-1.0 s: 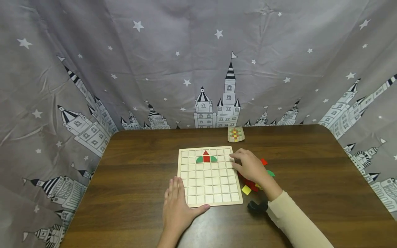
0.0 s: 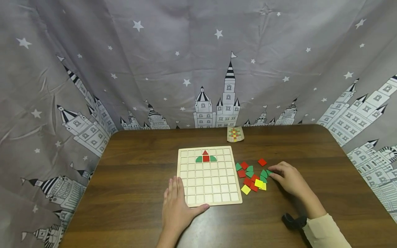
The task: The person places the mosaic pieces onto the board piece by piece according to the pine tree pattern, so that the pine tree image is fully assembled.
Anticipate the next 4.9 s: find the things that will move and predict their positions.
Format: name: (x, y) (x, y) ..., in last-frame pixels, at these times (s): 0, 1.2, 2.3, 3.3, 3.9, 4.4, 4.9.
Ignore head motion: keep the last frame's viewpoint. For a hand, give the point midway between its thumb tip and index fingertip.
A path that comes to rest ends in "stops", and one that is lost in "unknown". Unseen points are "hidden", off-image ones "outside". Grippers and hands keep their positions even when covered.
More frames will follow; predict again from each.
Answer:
green quarter-circle tile: (269, 172) (270, 173) (242, 162) (193, 165) stops
right hand: (261, 172) (261, 173) (233, 163) (184, 166) stops

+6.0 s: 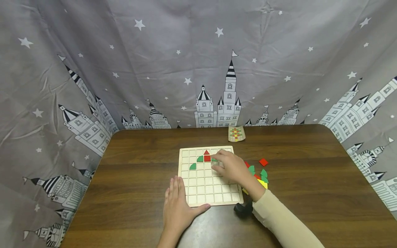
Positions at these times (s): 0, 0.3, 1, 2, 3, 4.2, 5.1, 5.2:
red square tile: (264, 163) (264, 162) (264, 161) (261, 163) (215, 160) (200, 165) stops
right hand: (204, 162) (234, 159) (256, 161) (254, 163) (208, 161) (192, 166) stops

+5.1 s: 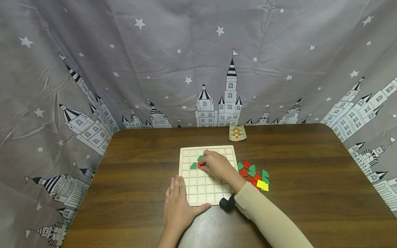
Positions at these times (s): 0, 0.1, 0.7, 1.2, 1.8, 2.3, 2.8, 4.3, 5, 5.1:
yellow square tile: (261, 184) (261, 184) (261, 184) (261, 184) (261, 184) (260, 180) (238, 173) (207, 165) stops
right hand: (193, 167) (193, 167) (203, 166) (238, 173) (253, 186) (250, 182) (228, 174) (199, 168) stops

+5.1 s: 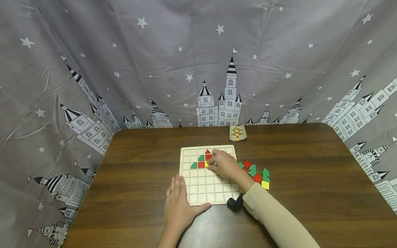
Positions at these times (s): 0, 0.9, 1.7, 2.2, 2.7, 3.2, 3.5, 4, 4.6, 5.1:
right hand: (200, 166) (200, 167) (223, 164) (246, 172) (246, 183) (247, 187) stops

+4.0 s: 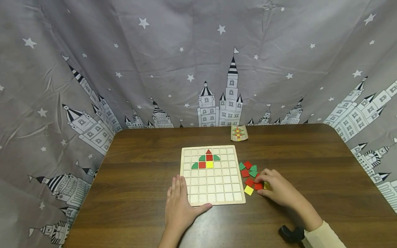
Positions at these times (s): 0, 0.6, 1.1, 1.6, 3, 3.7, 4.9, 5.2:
red square tile: (259, 187) (259, 187) (259, 187) (259, 186) (218, 166) stops
right hand: (248, 188) (248, 188) (248, 189) (248, 187) (209, 170) (207, 168) (208, 166) (213, 163)

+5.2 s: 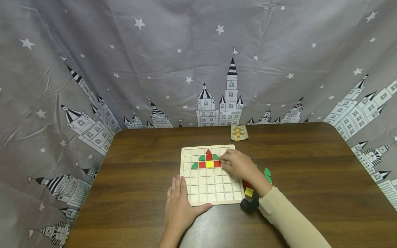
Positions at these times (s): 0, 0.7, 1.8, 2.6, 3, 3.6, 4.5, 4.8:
green quarter-circle tile: (242, 165) (242, 165) (243, 164) (245, 163) (245, 163) (232, 160) (224, 163) (224, 163)
right hand: (213, 163) (238, 159) (235, 164) (235, 164) (236, 164) (222, 162) (215, 164) (215, 164)

